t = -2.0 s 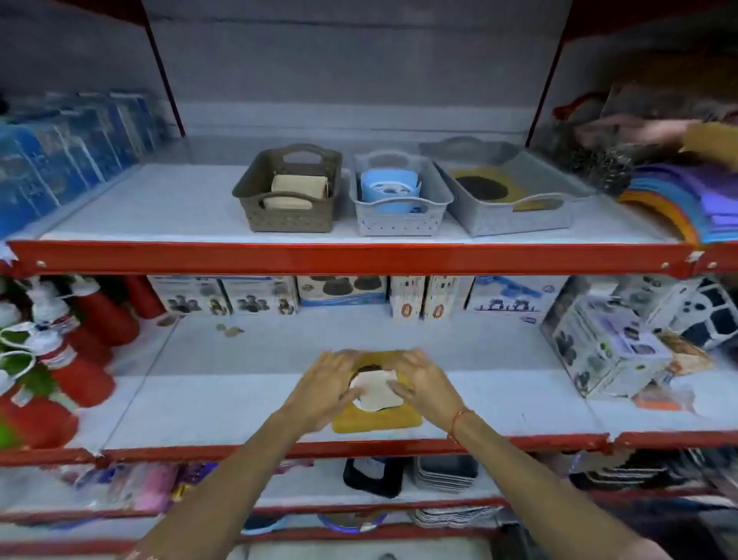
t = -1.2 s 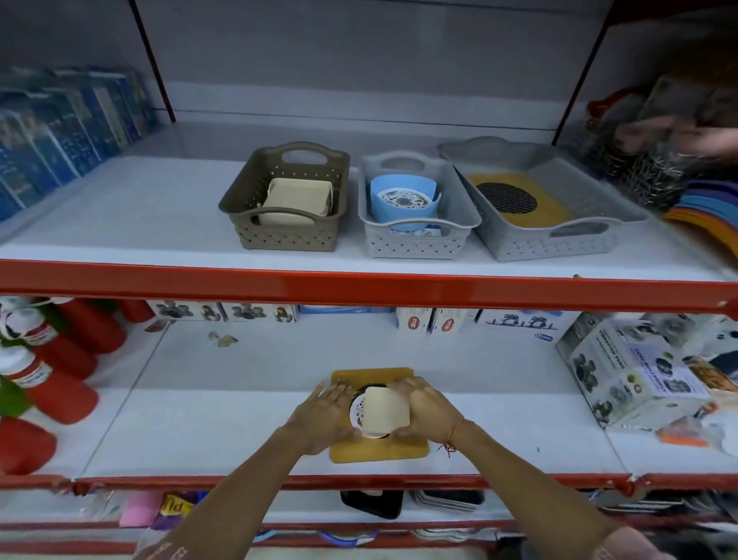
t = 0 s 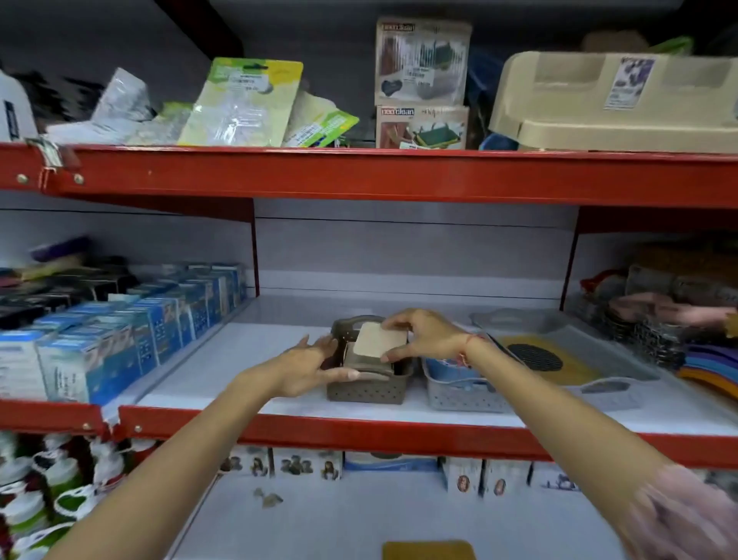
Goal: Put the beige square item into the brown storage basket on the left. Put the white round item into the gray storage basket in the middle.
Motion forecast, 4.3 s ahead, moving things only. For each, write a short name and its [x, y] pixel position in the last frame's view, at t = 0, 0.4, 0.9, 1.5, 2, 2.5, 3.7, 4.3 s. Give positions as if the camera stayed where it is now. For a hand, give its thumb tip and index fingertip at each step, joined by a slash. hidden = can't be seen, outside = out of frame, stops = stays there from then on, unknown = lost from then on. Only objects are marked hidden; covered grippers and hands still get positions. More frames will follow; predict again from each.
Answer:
beige square pad: [378, 342] [360, 356] stops
white round perforated strainer: outside outside outside outside outside outside [448, 350] hidden
left hand: [358, 373]/[345, 340] [359, 377]/[346, 341] [359, 395]/[368, 384] outside/[406, 558] outside outside/[415, 544] [463, 372]/[435, 351] [460, 358]/[460, 342]
right hand: [383, 359]/[383, 325] [369, 367]/[364, 355] [397, 377]/[397, 379] outside/[439, 559] outside/[435, 558] outside/[452, 537] [447, 359]/[455, 352] [469, 349]/[462, 344]

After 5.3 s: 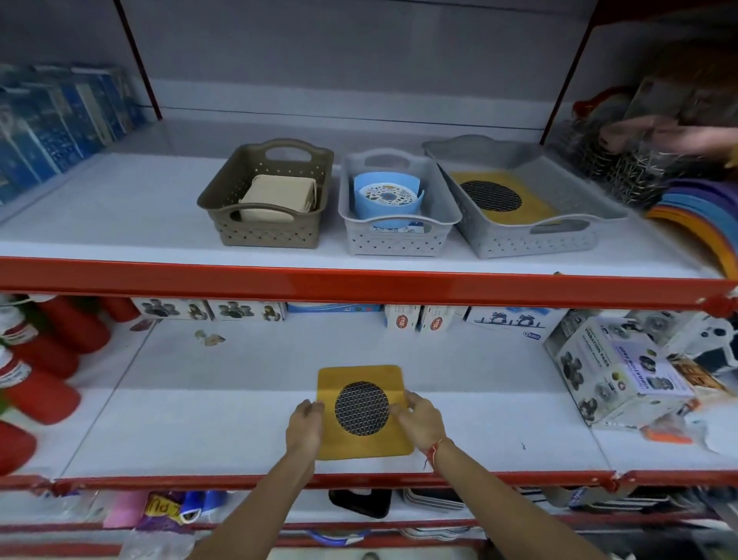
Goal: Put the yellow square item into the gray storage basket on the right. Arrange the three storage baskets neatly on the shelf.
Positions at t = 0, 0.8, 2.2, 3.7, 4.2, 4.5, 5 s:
yellow square mat with black mesh: [362, 410] [395, 440] [530, 186] [500, 192] stops
small gray storage basket: [397, 208] [397, 208] [397, 208] [397, 208] [396, 220] stops
left hand: [320, 406]/[309, 404] [308, 481]/[307, 434] [498, 203]/[487, 201] [391, 100]/[367, 140] [414, 84]/[380, 133] [365, 44]/[343, 95] [262, 88]/[256, 153]
right hand: [390, 404]/[402, 390] [460, 455]/[464, 421] [563, 213]/[545, 198] [440, 131]/[424, 140] [429, 145]/[432, 143] [387, 86]/[385, 100] [268, 136]/[278, 157]

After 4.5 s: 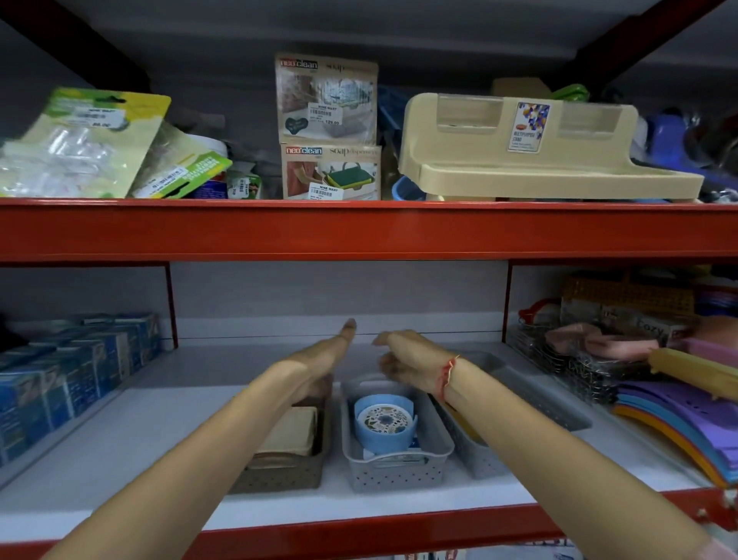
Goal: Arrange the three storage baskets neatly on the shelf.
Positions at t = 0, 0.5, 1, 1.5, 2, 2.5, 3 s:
brown storage basket: [286, 445] [272, 449] [275, 443] [268, 427] [278, 451] [277, 467] [279, 478]
small gray storage basket: [393, 436] [393, 436] [393, 436] [385, 432] [392, 440] [395, 460] [406, 470]
left hand: [355, 319]/[338, 342] [278, 350]/[264, 391] [276, 350]/[261, 388] [326, 435]/[294, 472] [323, 476]/[321, 485] [345, 485]/[334, 472] [369, 521]/[352, 473]
right hand: [373, 342]/[372, 346] [279, 385]/[284, 395] [303, 383]/[315, 389] [353, 424]/[350, 441] [351, 483]/[341, 464] [415, 422]/[416, 446] [491, 459]/[484, 466]

